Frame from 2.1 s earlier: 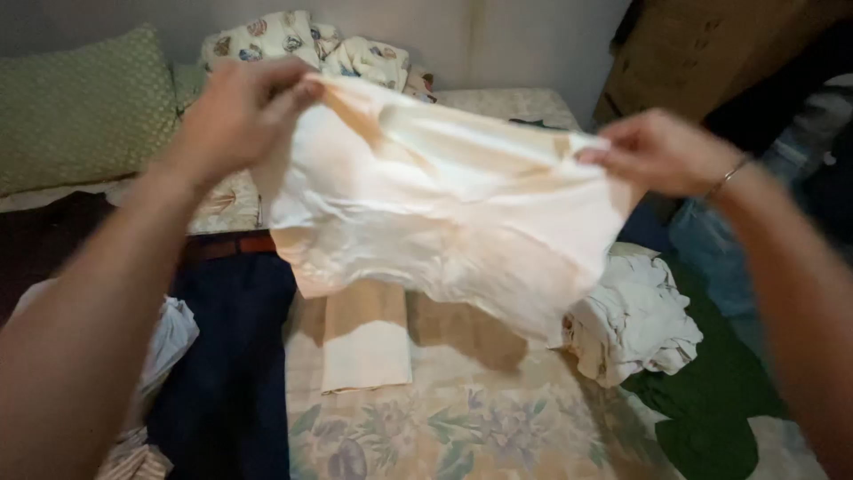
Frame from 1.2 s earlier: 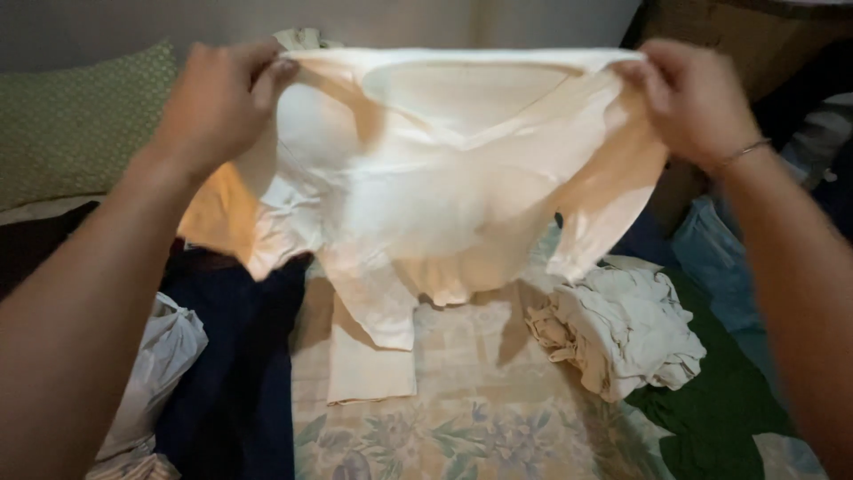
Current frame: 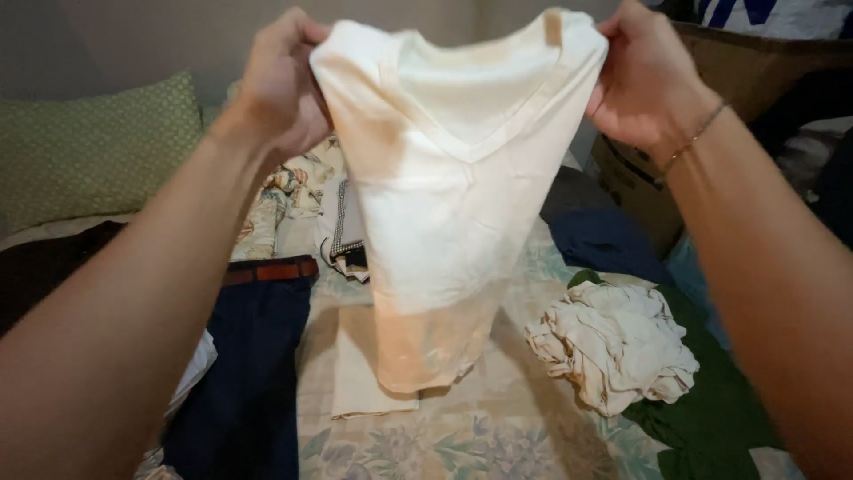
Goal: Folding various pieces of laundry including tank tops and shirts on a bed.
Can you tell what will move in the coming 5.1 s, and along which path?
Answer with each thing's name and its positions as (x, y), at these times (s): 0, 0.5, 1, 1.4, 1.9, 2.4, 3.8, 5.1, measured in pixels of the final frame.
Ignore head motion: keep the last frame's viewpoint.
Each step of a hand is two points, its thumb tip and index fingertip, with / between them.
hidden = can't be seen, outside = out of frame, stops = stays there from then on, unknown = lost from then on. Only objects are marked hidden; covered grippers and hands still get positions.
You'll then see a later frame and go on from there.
white V-neck T-shirt: (446, 213) (449, 218) (437, 193) (434, 196) (444, 184) (442, 190) (461, 204) (474, 419)
left hand: (328, 29)/(388, 42) (368, 21)/(395, 20) outside/(360, 17) outside/(357, 18) outside outside outside/(428, 16) (424, 397)/(452, 399)
right hand: (601, 20)/(545, 29) (574, 28)/(524, 40) outside/(528, 6) (574, 4)/(565, 25) outside outside (546, 7)/(511, 17) (542, 390)/(512, 397)

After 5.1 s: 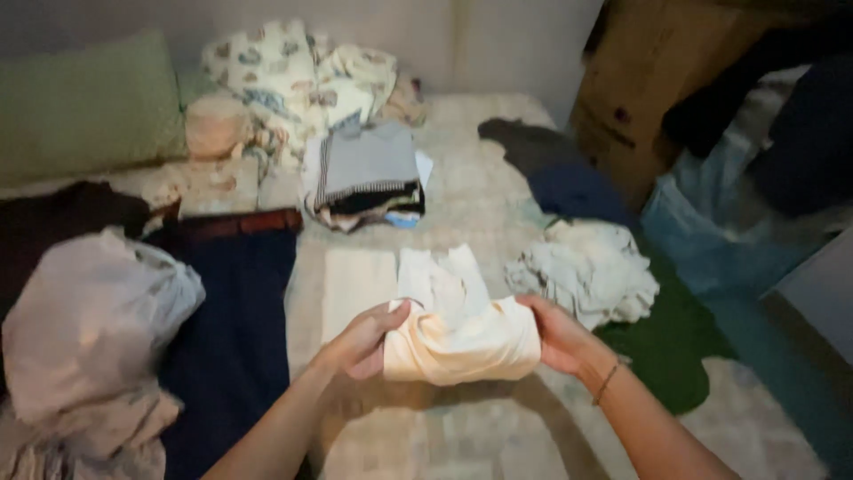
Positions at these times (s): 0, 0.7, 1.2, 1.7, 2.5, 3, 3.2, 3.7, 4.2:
white V-neck T-shirt: (456, 327) (452, 338) (449, 299) (444, 297) (444, 297) (443, 303) (446, 327) (452, 294) (457, 291)
left hand: (408, 301)/(434, 306) (418, 328)/(426, 318) (407, 244)/(403, 222) (442, 297)/(445, 282) (429, 351)/(445, 316) (412, 352)/(442, 325) (413, 357)/(454, 355) (419, 244)/(425, 239) (422, 296)/(434, 284)
right hand: (517, 298)/(490, 308) (501, 317)/(487, 315) (486, 239)/(493, 227) (454, 269)/(450, 247) (461, 364)/(450, 317) (476, 363)/(453, 324) (491, 358)/(483, 356) (484, 244)/(477, 239) (493, 304)/(476, 278)

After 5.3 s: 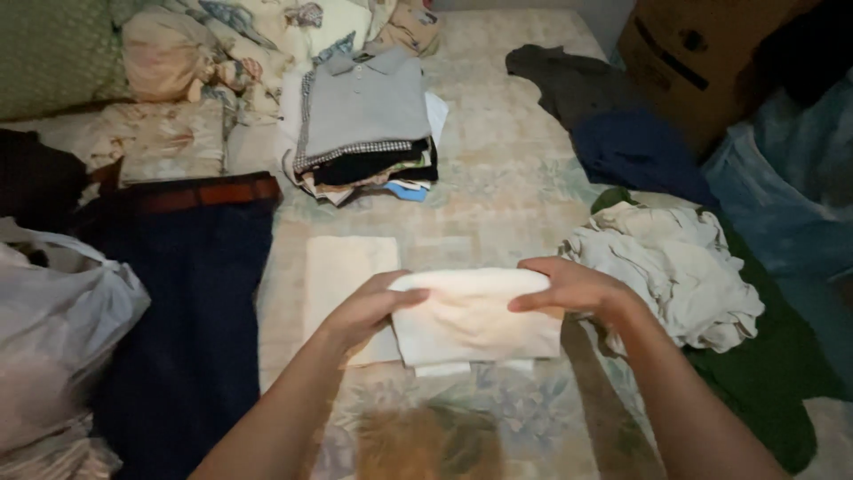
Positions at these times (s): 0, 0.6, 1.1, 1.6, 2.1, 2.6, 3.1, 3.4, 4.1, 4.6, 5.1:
white V-neck T-shirt: (476, 317) (342, 274) (353, 300) stops
cream tank top: (666, 271) (666, 271) (666, 271) (666, 271) (666, 271) (666, 271) (686, 275) (713, 287) (659, 236) (519, 174) (459, 169)
left hand: (429, 296)/(426, 288) (376, 194)/(375, 182) (365, 257)/(362, 223) (337, 261)/(330, 232) (344, 297)/(338, 264) (477, 291)/(477, 266) (712, 295)/(692, 233) (726, 274)/(714, 242) (763, 121)/(739, 129) (433, 115)/(438, 92) (471, 35)/(492, 54)
right hand: (510, 307)/(510, 285) (367, 310)/(363, 301) (377, 338)/(379, 349) (337, 306)/(353, 261) (343, 302)/(346, 271) (657, 279)/(660, 245) (737, 300)/(753, 276) (780, 272)/(769, 268) (708, 188)/(724, 168) (624, 66)/(611, 84) (519, 149)/(505, 176)

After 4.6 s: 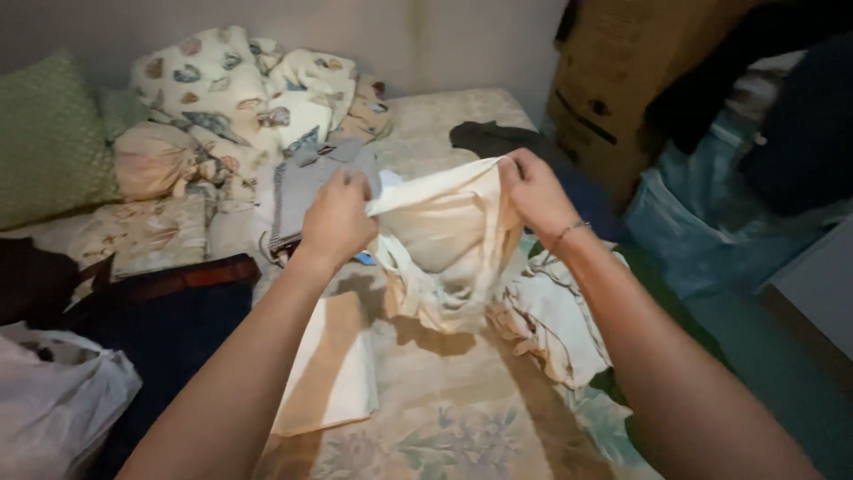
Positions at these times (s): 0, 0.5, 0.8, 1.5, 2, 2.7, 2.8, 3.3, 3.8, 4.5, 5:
cream tank top: (443, 243) (387, 246) (364, 259) (397, 304) (361, 276) (364, 262) (362, 267) (384, 266) (370, 244) (359, 243) (357, 210)
left hand: (364, 207)/(366, 190) (377, 158)/(397, 167) (367, 161)/(381, 178) (424, 224)/(421, 213) (350, 160)/(372, 170) (308, 146)/(334, 153) (305, 151)/(324, 161) (292, 144)/(308, 163) (249, 88)/(276, 94) (217, 67)/(245, 76) (213, 34)/(227, 44)
right hand: (501, 161)/(497, 172) (432, 227)/(427, 247) (382, 291)/(386, 279) (402, 164)/(406, 174) (425, 262)/(423, 303) (413, 277)/(407, 286) (430, 262)/(422, 272) (486, 160)/(469, 162) (485, 108)/(499, 90) (483, 121)/(470, 109) (505, 18)/outside

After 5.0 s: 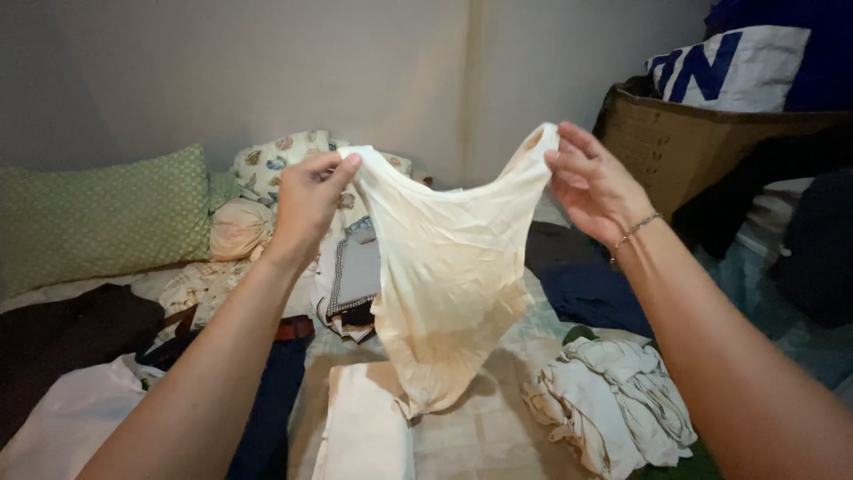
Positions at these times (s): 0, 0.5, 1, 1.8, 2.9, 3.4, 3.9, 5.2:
white V-neck T-shirt: (367, 424) (367, 424) (367, 424) (367, 424) (369, 405) (335, 395) (319, 411) (306, 426)
cream tank top: (446, 280) (453, 251) (452, 264) (465, 392) (441, 393) (441, 393) (441, 393) (470, 405)
folded cream garment: hidden hidden hidden hidden (365, 433) (349, 420) (326, 431) hidden
left hand: (358, 160)/(360, 164) (361, 127)/(346, 82) (354, 140)/(332, 83) (420, 278)/(407, 256) (362, 409)/(352, 425) (341, 436)/(335, 433) (315, 446)/(295, 446) (421, 382)/(419, 382)
right hand: (551, 156)/(555, 130) (559, 127)/(590, 56) (574, 160)/(603, 78) (500, 285)/(513, 248) (451, 395)/(449, 376) (352, 372)/(356, 368) (340, 379)/(360, 359) (514, 408)/(511, 385)

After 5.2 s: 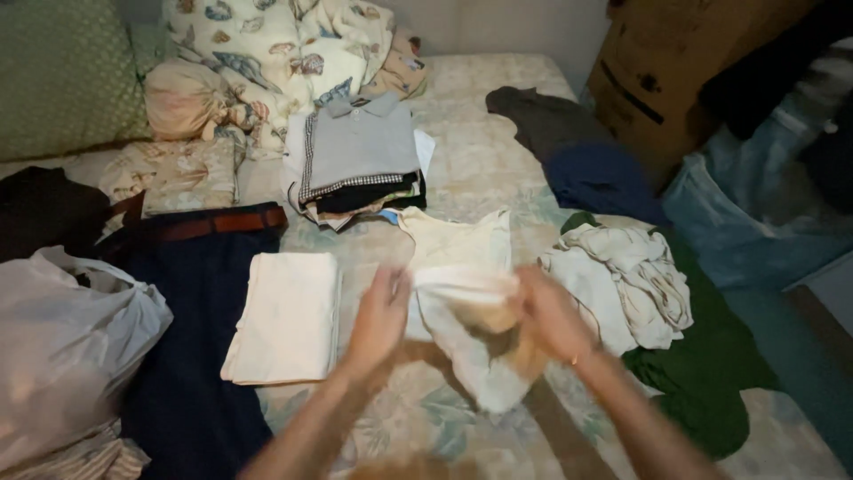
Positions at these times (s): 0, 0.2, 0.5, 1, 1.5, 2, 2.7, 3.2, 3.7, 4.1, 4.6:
cream tank top: (467, 300) (478, 244) (470, 138) (431, 61) (430, 90) (430, 34) (432, 315) (456, 419) (450, 377) (438, 343) (432, 331)
left hand: (409, 276)/(406, 276) (406, 203)/(396, 184) (301, 71)/(296, 54) outside outside outside (305, 382)/(322, 353) outside (373, 340)/(378, 328) (340, 342)/(334, 324) (398, 253)/(404, 234)
right hand: (514, 300)/(512, 277) (592, 204)/(578, 200) (652, 63)/(644, 44) outside outside outside (562, 337)/(544, 327) outside/(592, 467) (533, 317)/(531, 302) (522, 304)/(536, 304) (460, 244)/(454, 226)

